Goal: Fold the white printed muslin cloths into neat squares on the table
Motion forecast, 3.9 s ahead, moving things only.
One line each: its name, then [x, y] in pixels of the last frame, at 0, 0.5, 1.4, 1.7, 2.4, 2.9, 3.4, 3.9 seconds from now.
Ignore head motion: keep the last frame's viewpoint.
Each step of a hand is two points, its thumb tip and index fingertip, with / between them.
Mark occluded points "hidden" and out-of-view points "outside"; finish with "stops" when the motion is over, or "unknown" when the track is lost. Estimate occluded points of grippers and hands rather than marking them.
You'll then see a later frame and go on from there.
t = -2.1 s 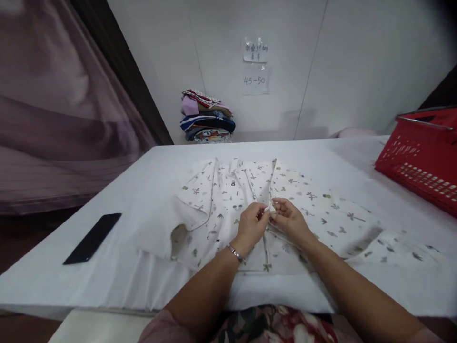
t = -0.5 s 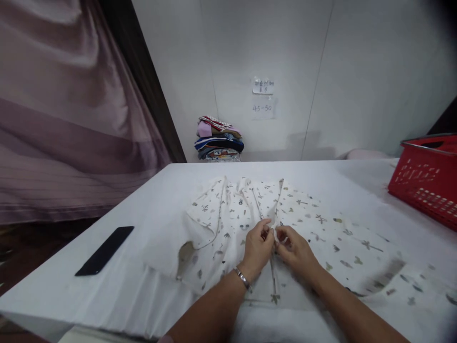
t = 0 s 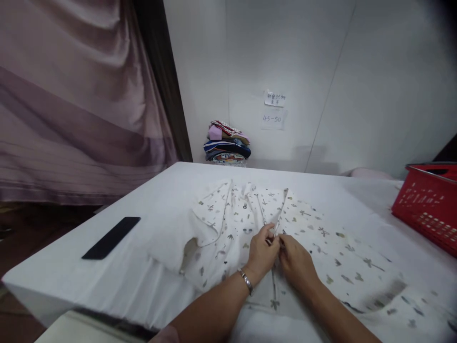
white printed muslin cloth: [278, 246] [281, 249] [270, 229] [277, 223] [277, 225] [273, 230] [270, 233] [269, 237]
left hand: [275, 238]/[276, 226] [278, 239]/[282, 230] [294, 219]/[296, 219] [296, 209]/[296, 206] [295, 201]/[290, 200] [293, 210]/[289, 207] [276, 224]/[275, 221] [271, 227]/[272, 226]
right hand: [283, 250]/[275, 240] [286, 244]/[276, 238] [405, 267]/[390, 255] unknown

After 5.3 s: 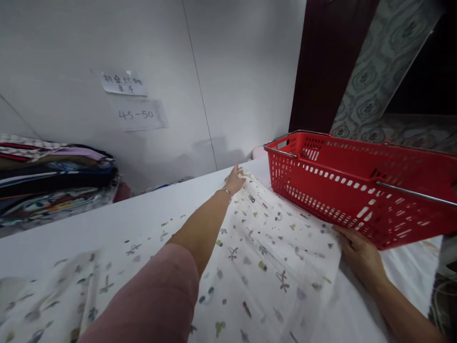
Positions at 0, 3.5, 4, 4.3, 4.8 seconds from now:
white printed muslin cloth: [207, 286] hidden outside outside outside

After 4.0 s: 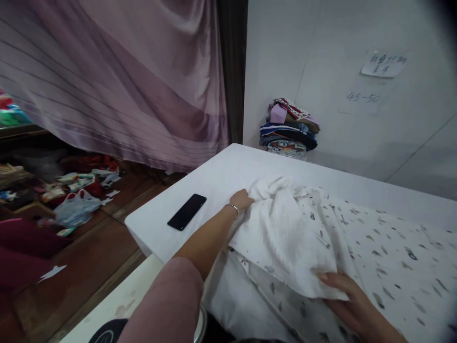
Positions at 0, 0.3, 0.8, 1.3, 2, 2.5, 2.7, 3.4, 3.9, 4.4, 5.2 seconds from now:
white printed muslin cloth: [346, 257] [365, 267] [385, 289] [408, 313] [426, 314] [442, 324] [444, 329] [444, 328] [444, 325] outside [369, 311]
left hand: [252, 198]/[247, 197] [295, 242]/[297, 241] [286, 233]/[282, 225] [296, 234]/[301, 231] [335, 286]/[340, 277] [350, 308]/[353, 300] [356, 295]/[355, 286] [370, 320]/[374, 314] [372, 336]/[382, 329] [303, 295]/[299, 283] [213, 227]/[213, 226]
right hand: [321, 274]/[311, 263] [350, 293]/[342, 277] [356, 306]/[343, 277] [368, 318]/[349, 279] [370, 307]/[356, 294] [371, 318]/[356, 302] [370, 317]/[351, 293] [383, 327]/[363, 274] [383, 323]/[360, 276] [418, 317]/[387, 269] [363, 137]/[368, 119]

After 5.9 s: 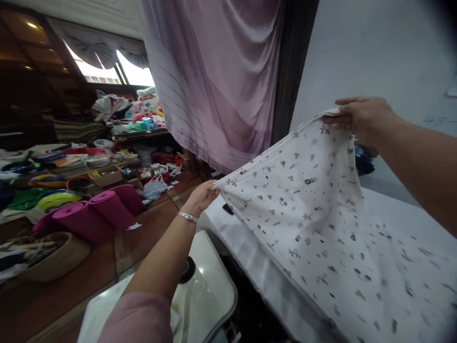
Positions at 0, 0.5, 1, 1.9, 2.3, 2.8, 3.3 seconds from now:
white printed muslin cloth: [346, 248] [303, 218] [287, 222] [287, 224] [287, 227] [287, 224] [298, 233]
left hand: [219, 186]/[219, 182] [220, 195]/[219, 193] [219, 195]/[219, 196] stops
right hand: [338, 112]/[334, 104] [284, 135]/[282, 130] [276, 156]/[275, 153] [253, 182]/[249, 181] [245, 186]/[244, 189] [245, 185]/[242, 185] [260, 183]/[261, 179]

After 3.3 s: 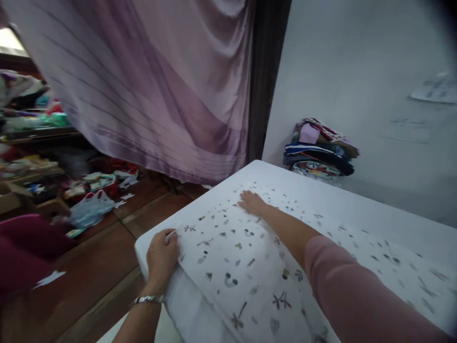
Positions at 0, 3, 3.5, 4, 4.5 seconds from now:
white printed muslin cloth: [300, 276] [373, 332] [358, 311] [344, 301] [342, 290]
right hand: [240, 202]/[241, 194] [366, 242]/[355, 239] [392, 242]/[376, 236] [391, 232]/[390, 234] [401, 232]/[395, 231]

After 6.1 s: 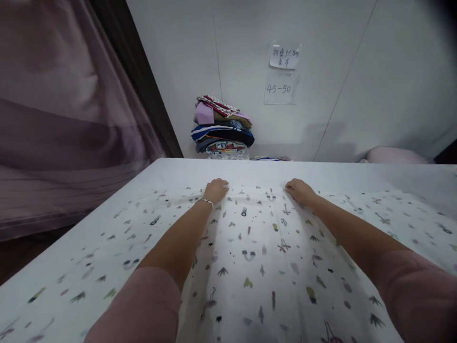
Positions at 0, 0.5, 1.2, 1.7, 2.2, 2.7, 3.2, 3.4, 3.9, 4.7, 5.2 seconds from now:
white printed muslin cloth: [253, 257] [254, 260] [253, 259] [255, 257] [251, 253] [254, 252] [254, 252] [253, 253] [253, 249] stops
left hand: [226, 188]/[227, 185] [222, 184]/[226, 180] [222, 183]/[225, 182] [225, 186]/[226, 184] [206, 193]/[206, 188] [196, 192]/[195, 187] unknown
right hand: [287, 189]/[286, 189] [290, 185]/[288, 186] [289, 181]/[289, 182] [254, 195]/[252, 185] [246, 200]/[247, 189] stops

